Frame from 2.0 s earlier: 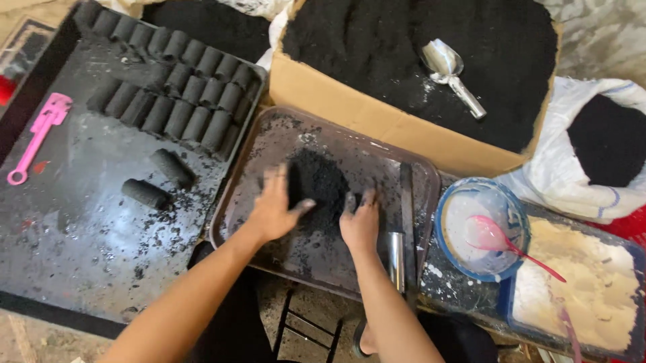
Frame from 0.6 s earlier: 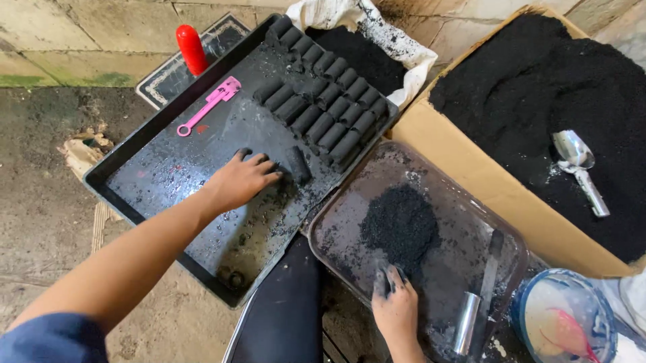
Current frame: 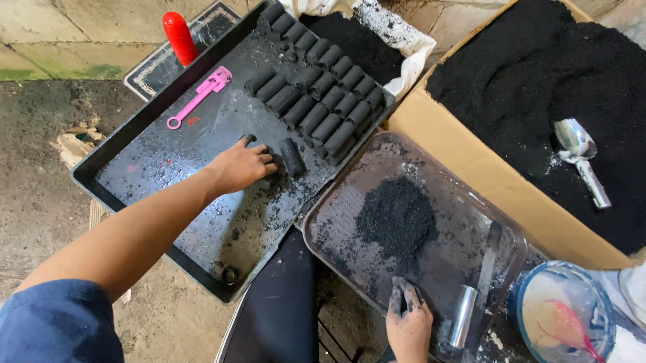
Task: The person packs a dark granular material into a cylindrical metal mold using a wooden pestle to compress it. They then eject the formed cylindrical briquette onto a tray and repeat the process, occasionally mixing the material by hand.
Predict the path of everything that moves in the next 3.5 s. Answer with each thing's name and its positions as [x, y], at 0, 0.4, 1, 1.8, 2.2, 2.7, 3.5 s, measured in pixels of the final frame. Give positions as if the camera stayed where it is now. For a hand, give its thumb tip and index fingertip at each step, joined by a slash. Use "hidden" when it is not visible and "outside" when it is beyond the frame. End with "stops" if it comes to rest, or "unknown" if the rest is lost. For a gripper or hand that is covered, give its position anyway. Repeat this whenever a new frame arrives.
black cylindrical briquette: [264, 166] [260, 164] [239, 113] [279, 78] [282, 77] [280, 76] hidden
left hand: [260, 170]/[272, 169] [252, 166]/[266, 164] [239, 127]/[227, 117] [276, 82]/[260, 75] [275, 81]/[263, 77] [274, 81]/[258, 80] [274, 158]/[301, 157]

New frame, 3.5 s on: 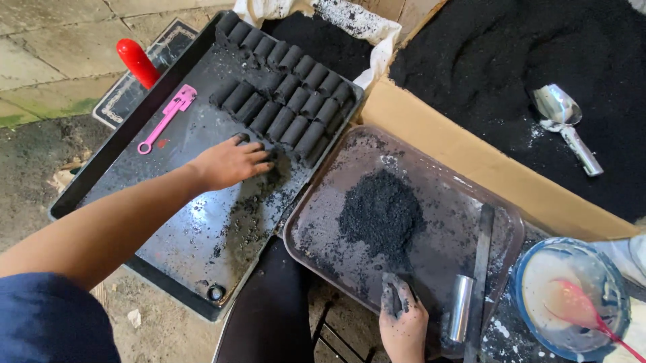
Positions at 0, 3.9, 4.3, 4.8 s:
left hand: [244, 169]/[271, 164] [205, 80]/[201, 84] [261, 223]/[266, 198] [347, 285]/[343, 229]
right hand: [389, 292]/[394, 279] [387, 281]/[391, 272] [407, 289]/[411, 274] [398, 288]/[425, 269]

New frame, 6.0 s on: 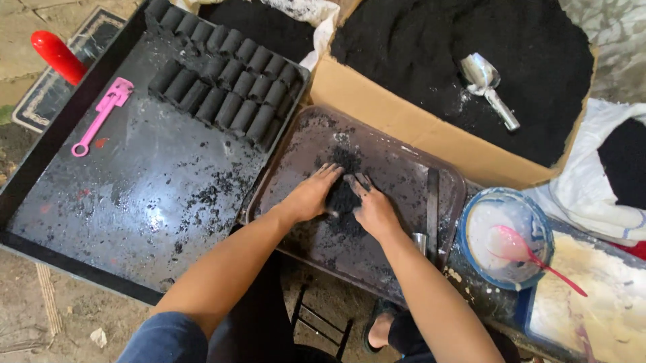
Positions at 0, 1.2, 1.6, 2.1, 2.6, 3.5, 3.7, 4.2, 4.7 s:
left hand: [334, 220]/[341, 169] [354, 213]/[339, 170] [260, 220]/[268, 191] [210, 205]/[236, 175] [217, 223]/[197, 188] [224, 237]/[236, 208] [217, 234]/[227, 219] [200, 218]/[215, 207] [327, 197]/[345, 197]
right hand: [358, 206]/[348, 179] [350, 178]/[356, 174] [358, 191]/[352, 180] [375, 229]/[374, 215] [382, 230]/[378, 214] [382, 227]/[386, 221] [384, 228]/[387, 224] [395, 226]/[396, 221] [412, 223]/[411, 219]

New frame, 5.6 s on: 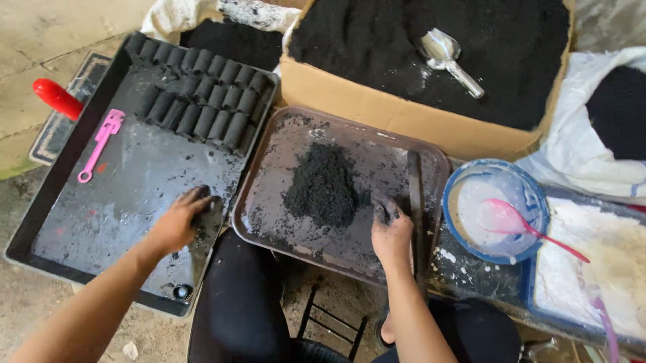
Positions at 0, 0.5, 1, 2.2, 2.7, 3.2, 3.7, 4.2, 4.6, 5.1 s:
left hand: [193, 227]/[212, 200] [192, 250]/[204, 233] [203, 224]/[210, 208] [218, 208]/[223, 202] [329, 180]/[329, 176] [319, 186]/[312, 153] [306, 193]/[320, 166] [332, 191]/[329, 140] [310, 220]/[324, 163] [314, 170]/[323, 159]
right hand: [377, 203]/[377, 198] [366, 206]/[368, 202] [370, 205]/[374, 201] [366, 209]/[365, 205] [384, 202]/[381, 193] [350, 194]/[355, 188] [340, 202]/[331, 181] [337, 175]/[337, 163] [334, 199]/[328, 169] [340, 184]/[337, 163]

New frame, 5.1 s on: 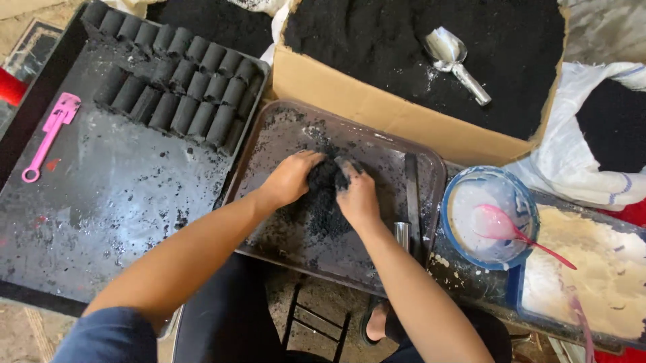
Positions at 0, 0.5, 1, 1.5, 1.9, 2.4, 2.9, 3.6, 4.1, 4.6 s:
pile of damp charcoal mix: [322, 193] [325, 189] [324, 185] [320, 190] [317, 192] [315, 196] [325, 179] [321, 189] [325, 185] [328, 181]
left hand: [314, 175]/[323, 163] [316, 210]/[300, 167] [308, 175]/[296, 148] [316, 135]/[308, 122] [304, 150]/[313, 141] [305, 149]/[305, 128] [310, 174]/[309, 153] [311, 236]/[303, 161] [317, 225]/[308, 158] [320, 189]/[312, 189]
right hand: [340, 190]/[338, 167] [353, 203]/[355, 201] [353, 190]/[358, 182] [348, 148]/[348, 147] [340, 167]/[335, 154] [323, 171]/[324, 165] [339, 172]/[346, 168] [322, 220]/[347, 173] [328, 213]/[351, 174] [343, 203]/[344, 190]

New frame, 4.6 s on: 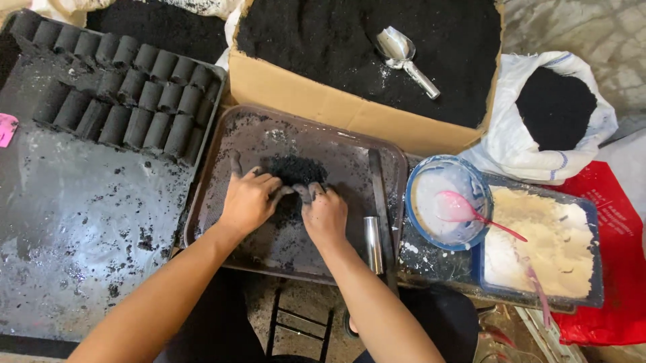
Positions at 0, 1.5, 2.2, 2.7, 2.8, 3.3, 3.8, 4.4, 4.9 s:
pile of damp charcoal mix: [296, 182] [283, 192] [290, 191] [290, 190] [290, 187] [292, 191] [294, 188] [291, 194] [291, 194]
cylindrical metal mold: [372, 244] [372, 244] [372, 244] [372, 244] [372, 244] [372, 244] [392, 247] [410, 249] [433, 302]
left hand: [287, 190]/[279, 191] [251, 137]/[249, 116] [265, 155]/[265, 136] [258, 186]/[240, 162] [269, 192]/[251, 168] [289, 248]/[273, 178] [301, 240]/[284, 178] [334, 243]/[343, 219] [352, 239]/[357, 230]
right hand: [312, 202]/[311, 189] [302, 174]/[297, 169] [309, 168]/[306, 163] [316, 202]/[318, 199] [315, 189]/[318, 180] [324, 239]/[331, 211] [346, 233]/[352, 216] [367, 249]/[385, 232] [376, 252]/[383, 239]

